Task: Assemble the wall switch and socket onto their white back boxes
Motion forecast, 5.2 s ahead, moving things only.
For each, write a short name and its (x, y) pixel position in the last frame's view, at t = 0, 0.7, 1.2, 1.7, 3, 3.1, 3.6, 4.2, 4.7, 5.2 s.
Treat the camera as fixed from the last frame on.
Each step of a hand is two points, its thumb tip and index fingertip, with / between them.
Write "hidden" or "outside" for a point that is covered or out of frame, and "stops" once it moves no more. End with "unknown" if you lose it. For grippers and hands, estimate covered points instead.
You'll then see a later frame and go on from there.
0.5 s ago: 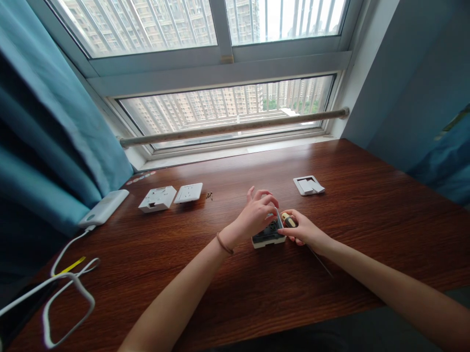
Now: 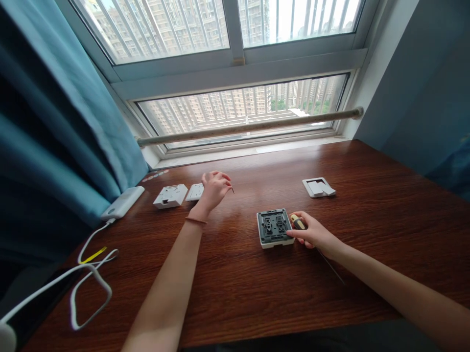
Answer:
dark grey switch mechanism: (274, 226) (274, 226) (274, 226) (274, 226) (273, 233) (274, 238) (285, 221) (290, 213) (279, 232) (280, 233)
white square back box: (277, 243) (277, 243) (277, 243) (279, 242) (273, 214) (269, 217) (267, 235) (250, 219) (243, 216) (248, 217)
black and yellow screwdriver: (300, 224) (296, 224) (306, 220) (308, 213) (304, 216) stops
small dark screw: (232, 190) (223, 198) hidden hidden hidden hidden hidden hidden hidden hidden
left hand: (232, 186)/(233, 190) (221, 193)/(224, 197) (241, 193)/(246, 195) (274, 241)/(264, 206) (275, 254)/(264, 217) (275, 256)/(263, 219) (277, 259)/(257, 208) (259, 230)/(231, 200) (258, 228)/(230, 204) (261, 231)/(240, 208)
right hand: (287, 231)/(290, 219) (287, 231)/(290, 219) (296, 218)/(293, 213) (300, 211)/(298, 206) (287, 244)/(284, 211) (286, 255)/(279, 219) (292, 238)/(302, 209) (294, 231)/(304, 205) (289, 247)/(287, 218) (288, 247)/(283, 216)

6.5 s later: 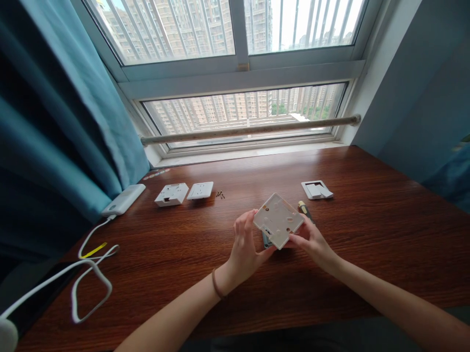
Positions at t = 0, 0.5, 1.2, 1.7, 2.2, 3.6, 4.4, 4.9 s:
white square back box: (278, 221) (252, 203) (152, 222) stops
black and yellow screwdriver: (305, 210) (305, 210) (305, 210) (305, 210) (305, 208) (307, 207) (312, 216) (312, 216)
left hand: (274, 244)/(254, 212) (255, 229)/(228, 198) (163, 229)/(130, 224) (164, 230)/(130, 227) unknown
right hand: (288, 235)/(287, 218) (290, 232)/(286, 216) (293, 227)/(289, 215) (292, 228)/(288, 215) (302, 210)/(304, 203) (306, 211)/(309, 203) (316, 196)/(315, 182) (317, 194)/(317, 178)

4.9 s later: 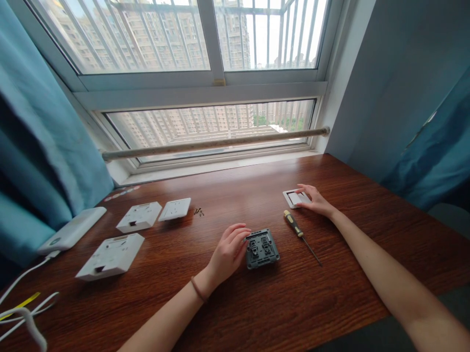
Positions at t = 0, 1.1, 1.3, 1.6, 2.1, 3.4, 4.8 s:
white switch rocker: (297, 198) (253, 247) (253, 247) (250, 244) (251, 248) (251, 251) (248, 247)
left hand: (246, 244)/(253, 236) (255, 245)/(247, 233) (255, 248)/(247, 232) (252, 246)/(242, 225) (249, 240)/(251, 233) (252, 242)/(255, 234) (246, 238)/(246, 234)
right hand: (298, 203)/(298, 187) (257, 262)/(254, 227) (257, 263)/(256, 226) (259, 248)/(260, 228) (256, 252)/(261, 243) (256, 254)/(262, 246) (266, 233)/(266, 234)

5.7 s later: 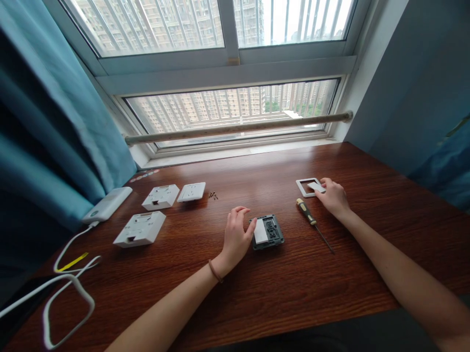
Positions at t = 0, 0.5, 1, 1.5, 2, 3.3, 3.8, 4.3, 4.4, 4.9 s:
white switch rocker: (316, 187) (270, 222) (271, 228) (273, 226) (271, 229) (269, 234) stops
left hand: (255, 220)/(253, 212) (275, 243)/(262, 218) (273, 242)/(263, 219) (261, 224)/(253, 211) (256, 222)/(250, 214) (266, 229)/(260, 223) (267, 230)/(259, 227) stops
right hand: (317, 190)/(319, 182) (274, 230)/(274, 218) (273, 231)/(271, 219) (276, 224)/(274, 218) (276, 226)/(271, 221) (270, 235)/(274, 232) (268, 237)/(276, 233) (269, 238)/(277, 234) (269, 237)/(277, 234) (271, 229)/(279, 233)

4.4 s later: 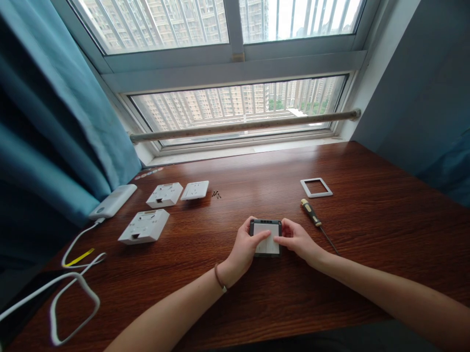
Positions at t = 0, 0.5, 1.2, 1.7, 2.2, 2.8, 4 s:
dark grey switch mechanism: (266, 238) (267, 238) (266, 235) (266, 236) (265, 239) (273, 230) (278, 233)
white switch rocker: (260, 238) (260, 238) (260, 236) (259, 237) (260, 239) (266, 229) (270, 229)
white switch rocker: (272, 238) (274, 238) (273, 233) (273, 234) (273, 238) (278, 227) (281, 227)
left hand: (271, 231)/(260, 230) (271, 231)/(263, 228) (268, 228)/(260, 224) (269, 230)/(261, 226) (269, 230)/(261, 227) (259, 219)/(260, 212) (259, 221)/(253, 202)
right hand: (272, 238)/(281, 235) (274, 230)/(282, 234) (272, 234)/(276, 234) (270, 240)/(275, 233) (274, 231)/(276, 235) (281, 220)/(282, 228) (316, 195)/(312, 196)

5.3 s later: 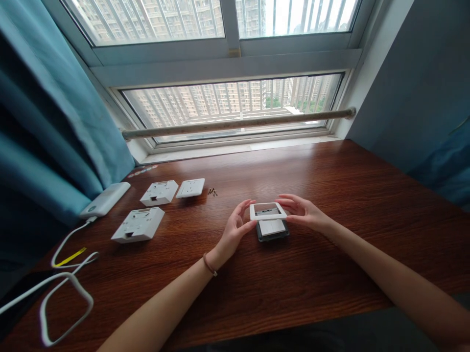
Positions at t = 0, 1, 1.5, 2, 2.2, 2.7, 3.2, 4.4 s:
white switch rocker: (267, 227) (267, 227) (266, 223) (265, 225) (265, 231) (262, 238) (263, 234) (224, 218)
white switch rocker: (278, 226) (278, 226) (277, 221) (278, 224) (278, 230) (277, 237) (276, 234) (235, 217)
white square switch frame: (267, 211) (272, 223) (272, 223) (272, 225) (272, 230) (269, 238) (270, 235) (229, 218)
left hand: (255, 220)/(252, 200) (263, 245)/(259, 204) (259, 216)/(257, 216) (262, 222)/(259, 219) (261, 221)/(258, 222) (259, 219)/(254, 227) (260, 219)/(255, 224) (221, 227)/(221, 214)
right hand: (288, 221)/(280, 197) (292, 237)/(279, 201) (283, 219)/(280, 206) (281, 215)/(280, 215) (280, 217)/(281, 221) (278, 219)/(280, 225) (280, 216)/(282, 223) (273, 246)/(267, 232)

